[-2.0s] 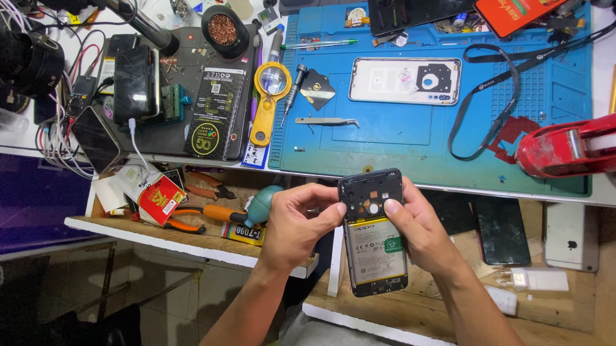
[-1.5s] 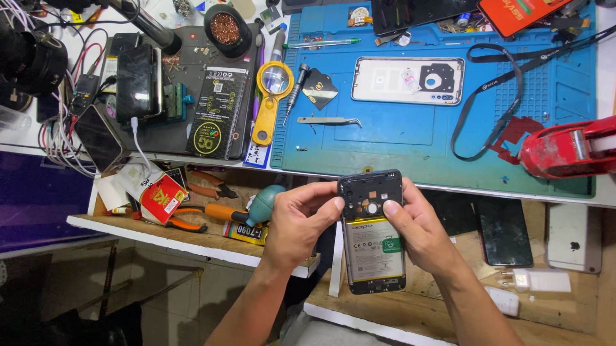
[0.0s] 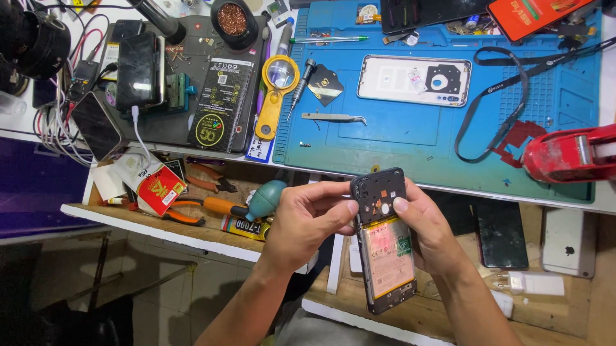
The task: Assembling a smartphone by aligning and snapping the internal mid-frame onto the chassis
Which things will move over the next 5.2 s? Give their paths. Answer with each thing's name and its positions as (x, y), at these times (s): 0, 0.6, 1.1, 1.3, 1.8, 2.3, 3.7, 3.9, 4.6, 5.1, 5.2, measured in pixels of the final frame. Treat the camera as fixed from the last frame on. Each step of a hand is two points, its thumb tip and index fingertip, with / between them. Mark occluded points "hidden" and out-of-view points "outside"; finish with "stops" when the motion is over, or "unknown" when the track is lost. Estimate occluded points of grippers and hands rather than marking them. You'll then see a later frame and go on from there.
open black Oppo phone with exposed battery: (384, 241) (382, 239) (378, 233) (377, 234) (376, 234) (378, 236) (380, 239) (379, 238) (392, 212) (374, 222) (368, 224)
left hand: (355, 206)/(360, 186) (356, 207)/(359, 193) (353, 200)/(357, 188) (351, 198)/(356, 189) (350, 199)/(355, 184) (349, 201)/(354, 185) (377, 198)/(380, 196) (385, 198)/(387, 198) (369, 219)/(369, 190) (353, 226)/(359, 192) (350, 231)/(354, 195)
right hand: (396, 199)/(378, 188) (395, 206)/(379, 189) (391, 206)/(380, 194) (390, 207)/(379, 196) (388, 210)/(377, 199) (388, 212)/(377, 201) (380, 214)/(371, 217) (381, 213)/(372, 215) (416, 181)/(407, 166) (396, 191)/(389, 180) (393, 193)/(384, 180)

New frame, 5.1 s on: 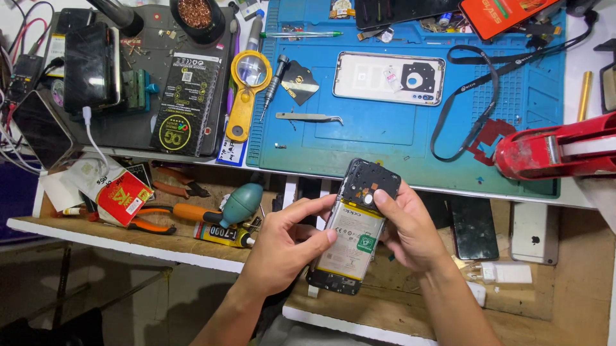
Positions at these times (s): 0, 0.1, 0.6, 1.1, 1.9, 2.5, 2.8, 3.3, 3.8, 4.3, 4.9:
open black Oppo phone with exposed battery: (354, 227) (349, 229) (344, 245) (345, 255) (344, 253) (342, 258) (346, 258) (342, 237) (340, 234) (343, 242) (337, 241)
left hand: (333, 234)/(338, 197) (330, 238)/(333, 201) (326, 226)/(336, 199) (328, 230)/(336, 209) (323, 225)/(329, 207) (323, 225)/(331, 210) (328, 219)/(336, 205) (327, 206)/(334, 195) (320, 205)/(329, 197) (323, 207)/(329, 198) (315, 209)/(326, 200)
right hand: (375, 193)/(368, 182) (373, 197)/(363, 181) (368, 215)/(359, 196) (367, 221)/(359, 206) (364, 224)/(361, 211) (364, 223)/(356, 209) (365, 217)/(354, 206) (365, 211)/(361, 199) (363, 217)/(364, 213) (361, 215)/(359, 208) (358, 223)/(361, 219)

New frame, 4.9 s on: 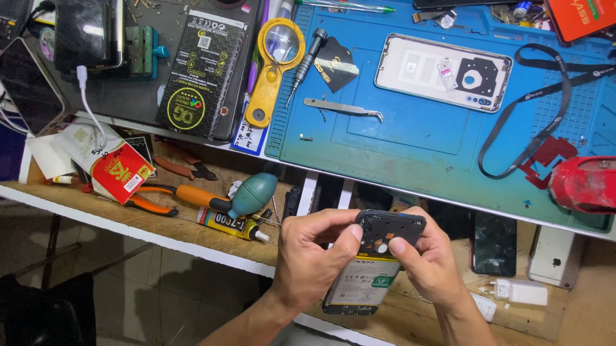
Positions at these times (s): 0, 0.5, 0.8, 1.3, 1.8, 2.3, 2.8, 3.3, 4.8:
open black Oppo phone with exposed battery: (372, 262) (373, 265) (374, 265) (376, 265) (376, 261) (380, 267) (391, 263) (392, 264) (405, 268)
left hand: (357, 229)/(368, 218) (355, 227)/(364, 217) (355, 225)/(364, 214) (358, 221)/(364, 208) (355, 221)/(356, 205) (358, 226)/(360, 213) (371, 235)/(375, 222) (368, 235)/(373, 224) (389, 248)/(391, 218)
right hand: (395, 241)/(395, 234) (390, 238)/(390, 231) (390, 237)/(387, 229) (391, 232)/(388, 222) (386, 233)/(387, 228) (386, 232)/(391, 231) (386, 229)/(406, 239) (383, 229)/(403, 240) (409, 225)/(418, 228)

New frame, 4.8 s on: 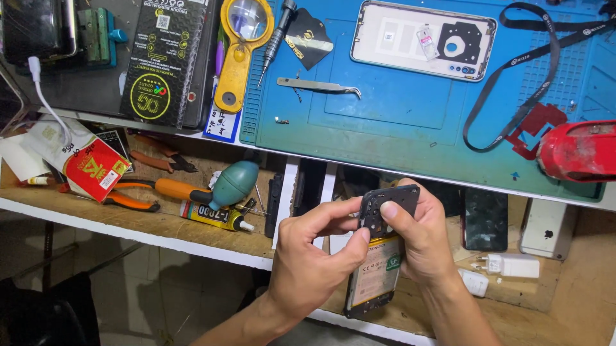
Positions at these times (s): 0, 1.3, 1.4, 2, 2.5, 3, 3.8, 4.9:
open black Oppo phone with exposed battery: (381, 251) (375, 244) (375, 243) (385, 265) (382, 269) (375, 263) (362, 241) (365, 243)
left hand: (362, 231)/(364, 200) (354, 217)/(354, 193) (354, 221)/(355, 194) (357, 255)/(364, 203) (353, 255)/(360, 213) (354, 244)/(353, 227) (332, 212)/(332, 189) (321, 198)/(337, 177)
right hand: (386, 206)/(396, 209) (367, 224)/(376, 197) (368, 226)/(379, 196) (387, 233)/(377, 202) (383, 240)/(381, 206) (376, 247)/(388, 209) (360, 243)/(367, 185) (358, 238)/(390, 151)

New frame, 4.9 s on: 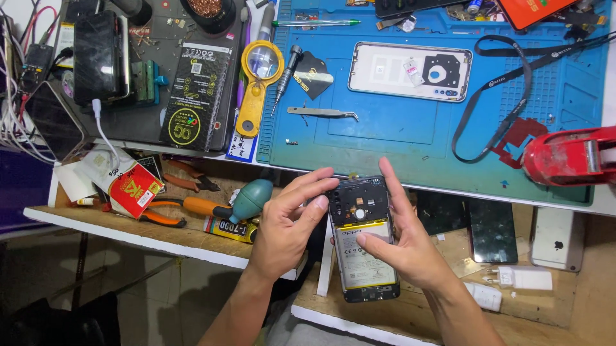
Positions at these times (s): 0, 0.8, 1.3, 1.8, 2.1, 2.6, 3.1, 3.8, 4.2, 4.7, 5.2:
open black Oppo phone with exposed battery: (364, 239) (362, 240) (362, 240) (364, 240) (363, 241) (363, 239) (364, 240) (364, 242) (365, 243) (373, 252) (374, 254)
left hand: (324, 200)/(337, 183) (328, 209)/(332, 178) (330, 209)/(334, 178) (330, 207)/(335, 181) (329, 209)/(335, 181) (330, 210)/(334, 181) (330, 211)/(335, 183) (331, 211)/(335, 185) (334, 216)/(336, 189) (351, 227)/(357, 203) (352, 230)/(364, 205)
right hand: (358, 236)/(383, 162) (358, 238)/(385, 163) (359, 238)/(387, 162) (361, 239)/(387, 166) (361, 239)/(386, 166) (361, 238)/(387, 165) (362, 240)/(389, 165) (364, 242)/(379, 178) (367, 241)/(372, 190) (379, 220)/(387, 218) (376, 220)/(397, 227)

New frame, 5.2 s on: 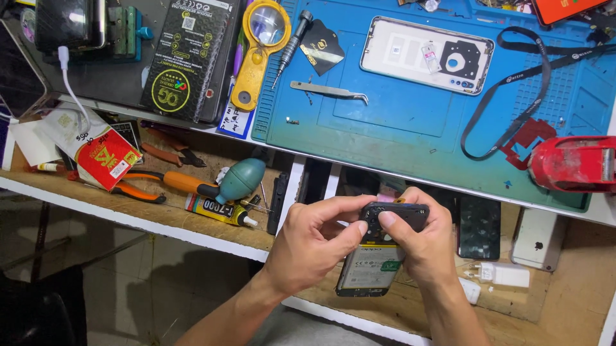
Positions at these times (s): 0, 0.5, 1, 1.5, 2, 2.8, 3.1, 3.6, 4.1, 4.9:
open black Oppo phone with exposed battery: (381, 250) (384, 257) (384, 260) (383, 259) (393, 273) (375, 247) (374, 237) (359, 214) (363, 215) (369, 217)
left hand: (363, 224)/(376, 198) (367, 225)/(378, 197) (370, 234)/(381, 197) (370, 231)/(383, 198) (365, 243)/(386, 200) (360, 217)/(370, 186) (354, 210)/(360, 186) (328, 193)/(329, 166) (335, 193)/(335, 165) (342, 191)/(343, 164)
right hand: (384, 214)/(403, 222) (390, 209)/(406, 217) (394, 212)/(408, 219) (394, 212)/(403, 216) (400, 213)/(404, 217) (386, 204)/(396, 208) (393, 202)/(389, 198) (377, 218)/(388, 161) (387, 222)/(397, 155) (414, 227)/(404, 157)

